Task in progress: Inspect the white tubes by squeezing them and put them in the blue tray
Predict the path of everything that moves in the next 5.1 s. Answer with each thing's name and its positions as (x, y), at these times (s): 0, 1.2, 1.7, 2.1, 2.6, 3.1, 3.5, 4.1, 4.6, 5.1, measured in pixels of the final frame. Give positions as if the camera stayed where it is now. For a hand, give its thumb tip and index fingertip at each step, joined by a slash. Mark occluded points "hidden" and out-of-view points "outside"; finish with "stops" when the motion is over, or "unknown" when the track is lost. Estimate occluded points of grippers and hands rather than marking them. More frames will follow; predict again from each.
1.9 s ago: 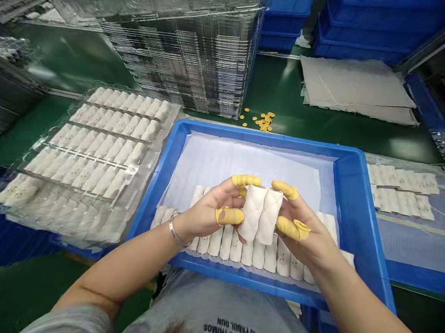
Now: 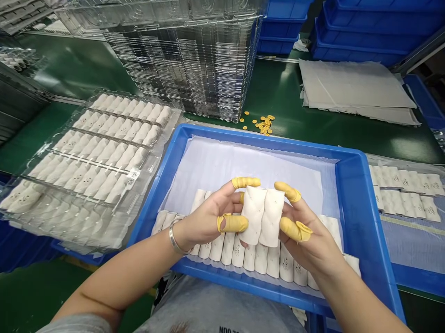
white twisted tube with logo: (252, 216) (253, 217) (254, 218) (255, 216) (253, 216) (252, 214) (252, 216) (258, 222) (259, 226) (259, 231)
white twisted tube with logo: (271, 218) (272, 220) (271, 221) (272, 220) (271, 219) (270, 215) (270, 217) (283, 218) (284, 223) (284, 228)
left hand: (250, 225)/(259, 185) (250, 224)/(262, 187) (252, 226)/(264, 191) (250, 219)/(259, 179) (253, 227)/(260, 186) (250, 218)/(259, 183) (252, 220)/(262, 186) (258, 235)/(277, 213) (260, 238)/(283, 212) (262, 241)/(283, 222)
right hand: (281, 216)/(270, 183) (280, 218)/(268, 186) (273, 236)/(270, 184) (280, 218)/(274, 182) (276, 228)/(275, 184) (284, 220)/(278, 182) (277, 220)/(272, 185) (270, 225)/(275, 202) (271, 227)/(276, 208) (269, 235)/(272, 211)

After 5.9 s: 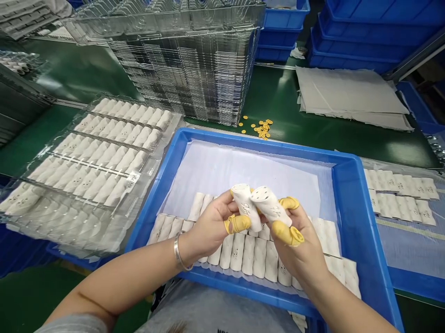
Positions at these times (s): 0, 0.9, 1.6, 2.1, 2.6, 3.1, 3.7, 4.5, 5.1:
white twisted tube with logo: (245, 205) (256, 218) (256, 219) (253, 223) (254, 223) (253, 224) (252, 225) (249, 224) (251, 222)
white twisted tube with logo: (271, 207) (278, 219) (275, 218) (271, 224) stops
left hand: (254, 221)/(253, 201) (251, 235)/(253, 187) (252, 243)/(254, 194) (253, 241)/(260, 193) (250, 239)/(260, 193) (248, 233)/(258, 190) (247, 235)/(259, 194) (250, 237)/(261, 192) (245, 221)/(257, 188)
right hand: (273, 221)/(277, 213) (257, 240)/(265, 200) (271, 225)/(282, 187) (274, 226)/(274, 188) (274, 228)/(276, 191) (277, 227)/(279, 191) (278, 227)/(279, 192) (275, 232)/(276, 194) (282, 226)/(282, 189)

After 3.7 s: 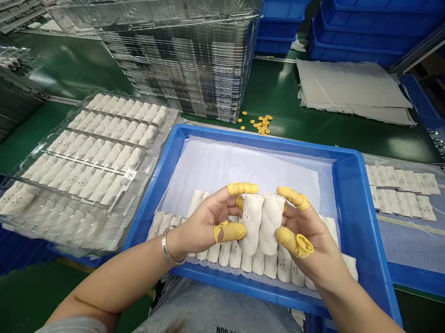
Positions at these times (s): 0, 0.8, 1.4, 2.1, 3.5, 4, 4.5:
white twisted tube with logo: (251, 224) (248, 223) (249, 220) (250, 219) (249, 213) (250, 215) (250, 216)
left hand: (245, 233)/(258, 191) (248, 236)/(260, 189) (244, 219)/(256, 185) (242, 213)/(255, 184) (248, 230)/(253, 183) (243, 220)/(253, 183) (245, 218)/(254, 181)
right hand: (277, 225)/(279, 189) (274, 231)/(275, 192) (282, 224)/(281, 186) (279, 223)/(280, 187) (267, 228)/(278, 189) (281, 221)/(281, 188) (278, 219)/(278, 183)

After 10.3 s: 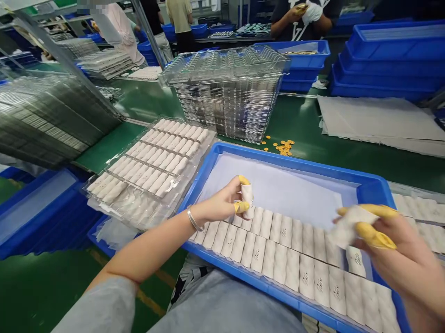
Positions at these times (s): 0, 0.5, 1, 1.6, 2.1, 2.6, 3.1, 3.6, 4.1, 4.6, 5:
white twisted tube with logo: (247, 201) (277, 215) (278, 219) (280, 219) (282, 221) (280, 220) (282, 218) (282, 218) stops
white twisted tube with logo: (351, 226) (298, 218) (302, 223) (296, 221) stops
left hand: (253, 206)/(245, 193) (281, 226)/(280, 198) (278, 229)/(279, 200) (278, 230)/(285, 200) (281, 227)/(288, 199) (281, 227)/(289, 199) (279, 221)/(287, 196) (279, 220)/(285, 195) (277, 221)/(287, 196) (279, 224)/(287, 198) (279, 226)/(283, 194)
right hand: (354, 218)/(352, 213) (307, 217)/(297, 203) (288, 232)/(288, 205) (304, 223)/(296, 195) (310, 226)/(299, 199) (306, 227)/(299, 198) (308, 224)/(302, 196) (309, 224)/(304, 195) (310, 224)/(302, 198) (304, 226)/(298, 198) (302, 227)/(299, 196)

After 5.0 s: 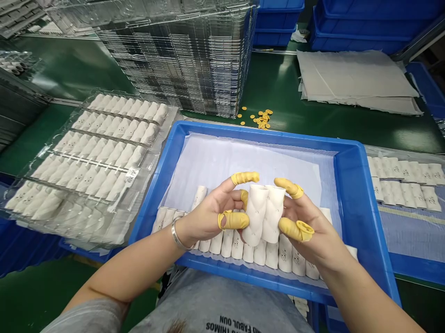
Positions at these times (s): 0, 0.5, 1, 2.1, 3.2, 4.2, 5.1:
white twisted tube with logo: (255, 215) (255, 212) (255, 213) (255, 214) (255, 218) (238, 192) (250, 203)
white twisted tube with logo: (273, 215) (275, 214) (275, 216) (275, 214) (277, 225) (280, 202) (270, 202)
left hand: (251, 223)/(258, 179) (248, 216)/(259, 181) (251, 223)/(258, 181) (251, 216)/(262, 182) (257, 227)/(274, 208) (247, 204)/(245, 187) (257, 223)/(255, 177)
right hand: (279, 218)/(275, 180) (284, 214)/(277, 180) (282, 216)/(281, 178) (286, 209)/(280, 181) (267, 225)/(265, 211) (277, 209)/(289, 199) (260, 224)/(268, 196)

